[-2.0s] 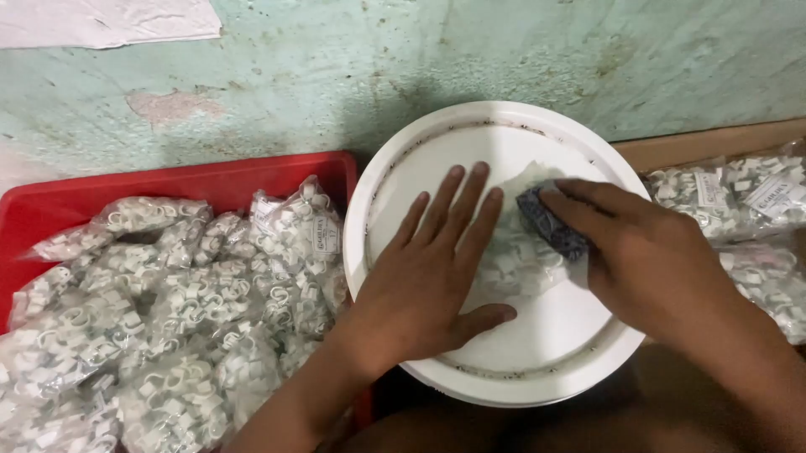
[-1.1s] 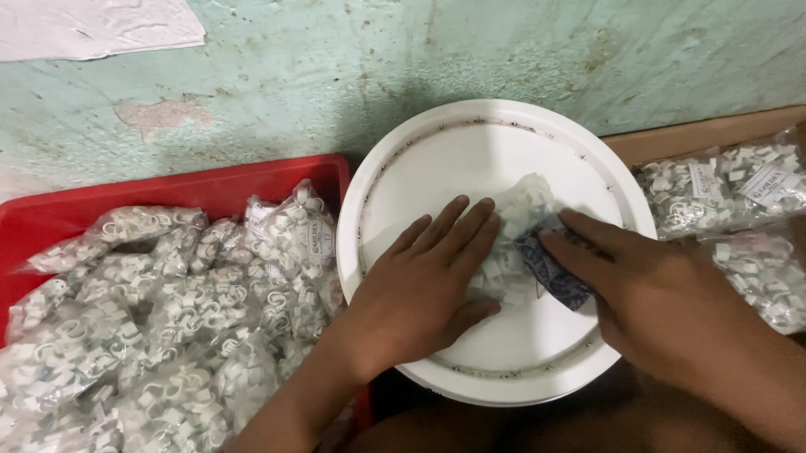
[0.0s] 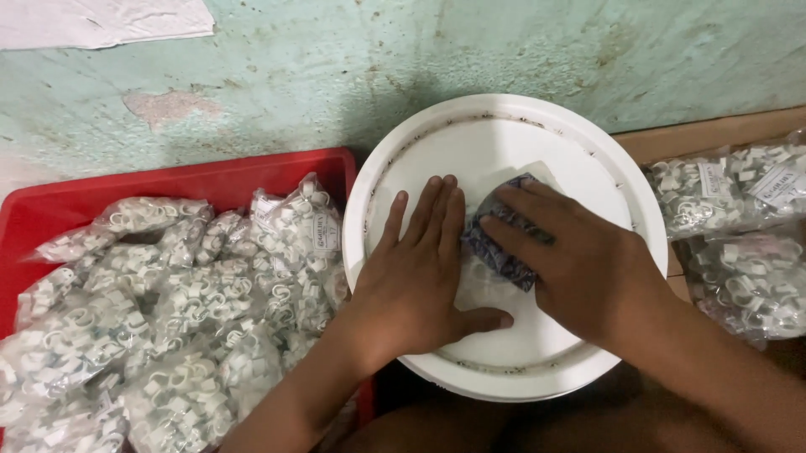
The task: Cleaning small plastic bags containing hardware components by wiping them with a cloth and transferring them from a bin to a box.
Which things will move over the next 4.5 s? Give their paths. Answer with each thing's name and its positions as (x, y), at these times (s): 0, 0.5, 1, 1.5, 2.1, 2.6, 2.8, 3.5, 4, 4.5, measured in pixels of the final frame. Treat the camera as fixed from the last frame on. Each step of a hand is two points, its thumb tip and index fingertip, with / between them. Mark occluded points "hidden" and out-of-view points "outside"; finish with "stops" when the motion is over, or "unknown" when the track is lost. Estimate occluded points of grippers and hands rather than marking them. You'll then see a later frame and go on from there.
blue patterned cloth: (506, 233) (523, 244) (491, 222) (491, 230) (545, 264) (529, 193) (549, 223) (552, 259) (543, 252) (561, 257)
left hand: (511, 320)/(457, 192) (509, 289)/(456, 190) (508, 292)/(451, 191) (508, 287)/(451, 188) stops
right hand: (556, 262)/(491, 228) (576, 268)/(509, 233) (518, 234)/(470, 227) (536, 247)/(471, 234) (597, 282)/(528, 256) (576, 224)/(527, 166) (590, 245)/(549, 199) (611, 275)/(530, 250) (594, 259)/(520, 249) (599, 274)/(536, 254)

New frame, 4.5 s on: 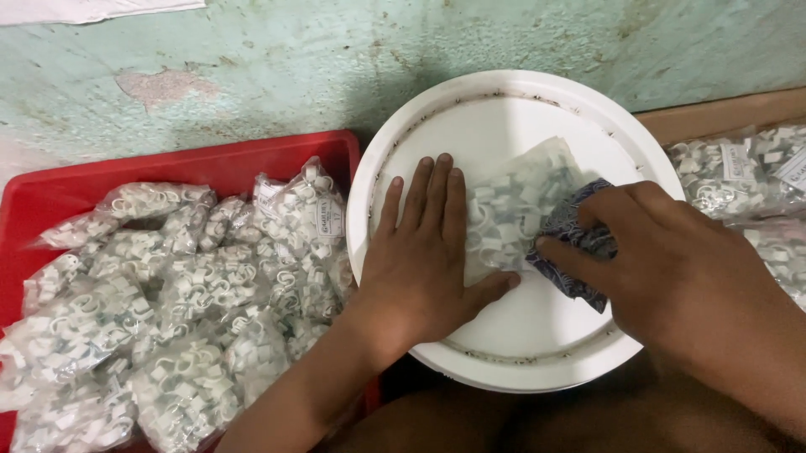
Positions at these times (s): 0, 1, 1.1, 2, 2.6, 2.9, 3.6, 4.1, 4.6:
blue patterned cloth: (576, 245) (547, 231) (549, 225) (500, 199) (513, 137) (522, 142) stops
bag of white clips, red-print label: (511, 211) (511, 211) (511, 211) (511, 211) (551, 240) (550, 275) (709, 228) outside outside
left hand: (516, 274)/(458, 171) (519, 274)/(458, 170) (518, 274)/(456, 173) (518, 275)/(456, 170) (501, 246)/(468, 205) (475, 246)/(476, 246) (576, 203)/(511, 150) outside outside
right hand: (617, 263)/(551, 242) (532, 256)/(533, 219) (578, 263)/(524, 226) (540, 220)/(483, 196) (556, 157)/(520, 108) (592, 259)/(533, 228) (600, 243)/(596, 197) outside outside

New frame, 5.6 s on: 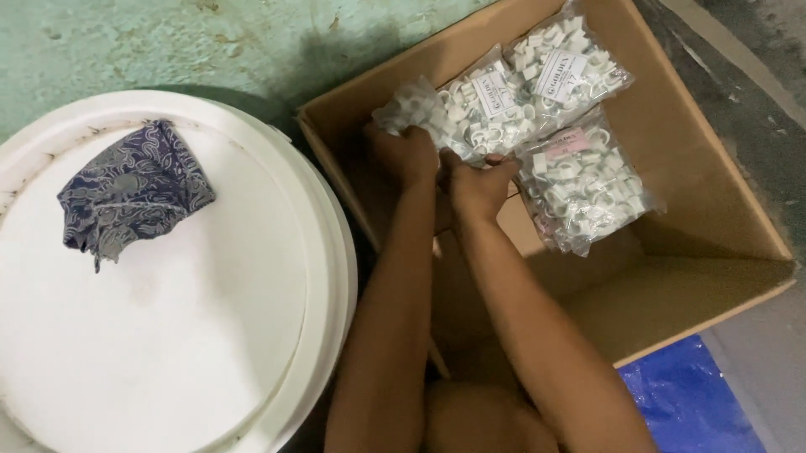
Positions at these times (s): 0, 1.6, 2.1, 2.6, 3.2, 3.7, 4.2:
bag of white clips, red-print label: (422, 116) (434, 128) (435, 130) (439, 134) (433, 131) (242, 230) hidden
left hand: (408, 139)/(384, 121) (398, 132)/(395, 128) (395, 122)/(396, 139) (399, 119)/(393, 136) (429, 111)/(369, 149) (424, 212)/(329, 92) outside
right hand: (447, 152)/(488, 161) (512, 133)/(520, 152) (479, 117)/(487, 136) (492, 113)/(481, 131) (499, 128)/(498, 155) unknown

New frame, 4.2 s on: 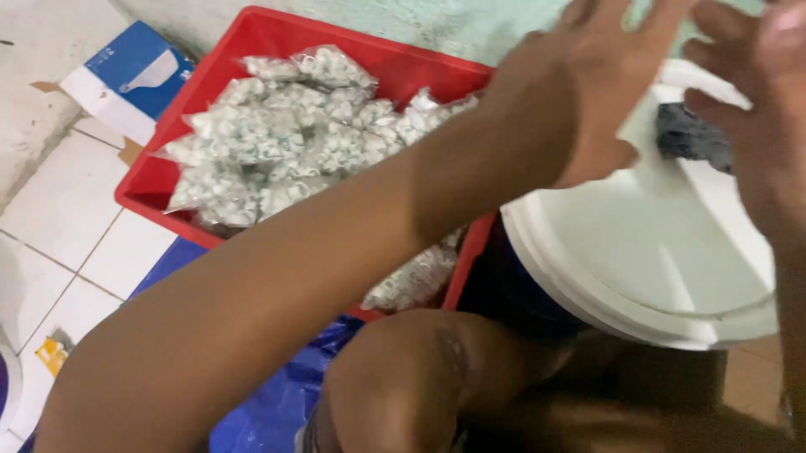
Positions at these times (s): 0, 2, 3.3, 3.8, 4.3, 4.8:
blue patterned cloth: (695, 135) (695, 135) outside outside outside outside
left hand: (617, 151)/outside outside outside outside outside outside
right hand: (701, 31)/(686, 4) outside outside outside outside outside

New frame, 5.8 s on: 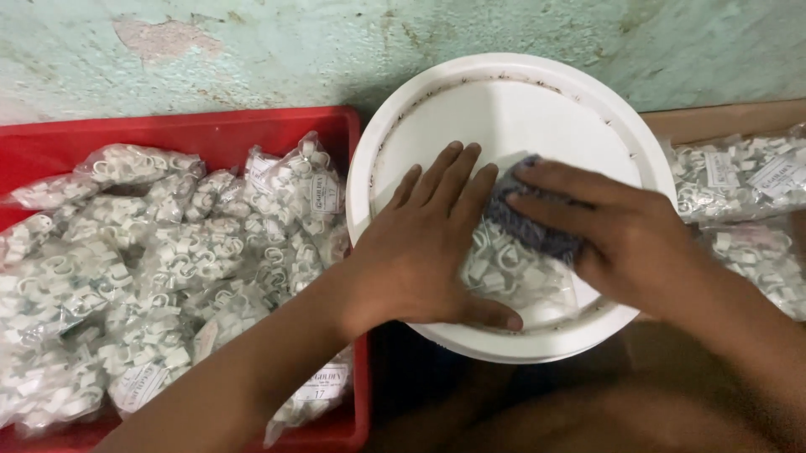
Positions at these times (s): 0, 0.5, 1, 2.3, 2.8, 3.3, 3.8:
blue patterned cloth: (535, 210) (540, 231) (534, 159) (528, 160) (527, 206) (556, 235) (522, 174)
bag of white clips, black-print 17 label: (516, 255) (500, 194) stops
left hand: (519, 328)/(490, 163) (509, 285)/(488, 131) (512, 286)/(489, 129) (508, 289)/(487, 127) stops
right hand: (573, 230)/(517, 201) (589, 261)/(522, 248) (589, 197)/(523, 159) (588, 194)/(516, 165) (589, 238)/(514, 212) (616, 261)/(537, 261) (583, 199)/(513, 179)

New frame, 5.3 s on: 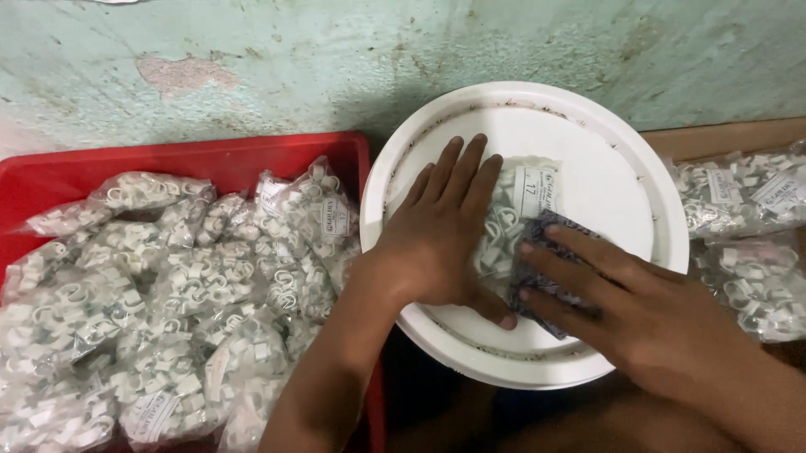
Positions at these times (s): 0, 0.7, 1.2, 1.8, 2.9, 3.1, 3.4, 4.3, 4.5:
blue patterned cloth: (557, 273) (579, 274) (584, 275) (533, 207) (520, 182) (528, 201) (544, 278) (546, 253) (543, 184)
left hand: (510, 329)/(496, 158) (513, 328)/(495, 159) (513, 327)/(495, 158) (525, 322)/(486, 152) (527, 317)/(484, 143) (527, 311)/(486, 147) (515, 306)/(488, 149) (524, 311)/(486, 148) (524, 313)/(485, 148)
right hand: (566, 319)/(528, 292) (599, 302)/(557, 289) (606, 308)/(560, 298) (571, 223)/(510, 210) (563, 202)/(503, 157) (554, 229)/(511, 182) (605, 324)/(527, 265) (604, 292)/(535, 228) (583, 218)/(535, 155)

